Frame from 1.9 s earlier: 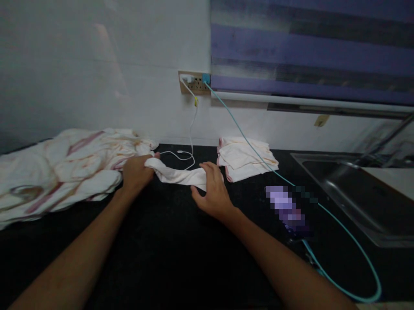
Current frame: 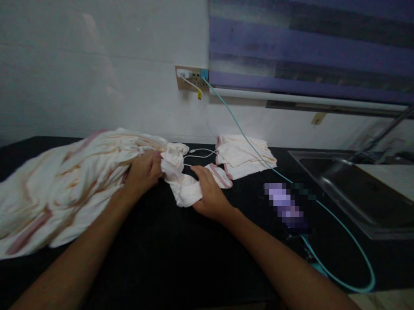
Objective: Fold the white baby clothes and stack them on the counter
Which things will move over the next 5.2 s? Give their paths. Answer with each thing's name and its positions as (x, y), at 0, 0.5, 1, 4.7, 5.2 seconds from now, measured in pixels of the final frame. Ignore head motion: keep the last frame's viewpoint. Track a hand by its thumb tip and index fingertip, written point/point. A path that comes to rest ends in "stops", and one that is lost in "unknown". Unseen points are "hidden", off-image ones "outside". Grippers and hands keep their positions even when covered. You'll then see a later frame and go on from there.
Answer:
white baby pants: (183, 183) (199, 183) (185, 172) hidden (179, 193)
pile of white baby clothes with pink trim: (78, 185) (91, 191) (74, 180) (133, 147) (133, 147)
left hand: (159, 155)/(156, 166) (196, 174)/(194, 173) (152, 156)/(148, 164) unknown
right hand: (189, 196)/(187, 170) (208, 184)/(200, 174) (223, 172)/(219, 164) unknown

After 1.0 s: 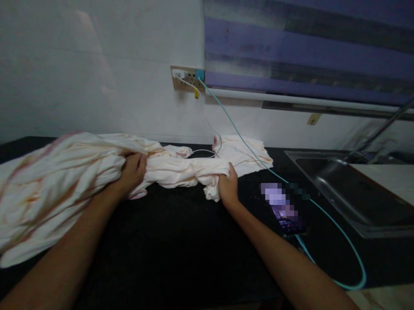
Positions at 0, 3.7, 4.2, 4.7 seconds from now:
white baby pants: (181, 172) hidden (174, 194) (183, 194)
pile of white baby clothes with pink trim: (65, 181) (126, 147) stops

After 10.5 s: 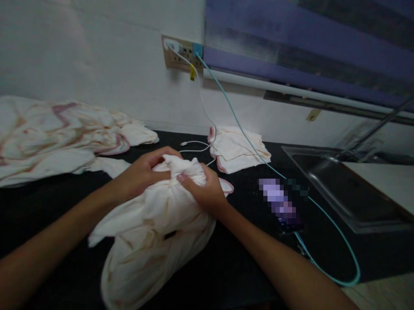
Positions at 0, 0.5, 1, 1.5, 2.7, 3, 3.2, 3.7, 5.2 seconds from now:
white baby pants: (162, 220) (167, 200) (152, 177) (152, 174) (154, 178) (154, 177) (156, 178) (166, 191) (187, 204)
left hand: (176, 167)/(175, 157) (212, 259)/(215, 259) (179, 186)/(175, 181) (125, 146)/(123, 133) (203, 229)/(211, 220) (205, 256)/(215, 212) (206, 229)/(203, 216) (224, 283)/(244, 247) outside/(302, 276)
right hand: (178, 178)/(184, 173) (221, 155)/(219, 159) (212, 160)/(220, 160) (210, 168)/(210, 163) (210, 171)/(216, 165) (218, 165)/(220, 157) (224, 165)/(223, 158) (226, 175)/(225, 172) (216, 174)/(224, 161)

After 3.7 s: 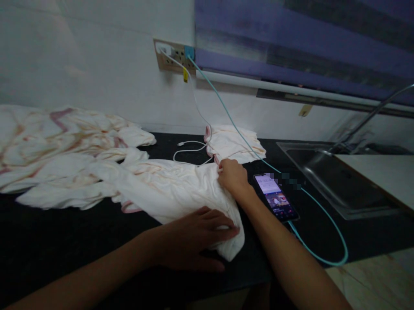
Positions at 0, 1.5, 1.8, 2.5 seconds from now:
white baby pants: (165, 189) (186, 201) (186, 200) (187, 207)
left hand: (222, 269)/(240, 236) (285, 297)/(294, 259) outside (188, 208)/(173, 189)
right hand: (222, 172)/(221, 169) (212, 172)/(220, 159) (221, 165)/(229, 158) (227, 171)/(230, 165)

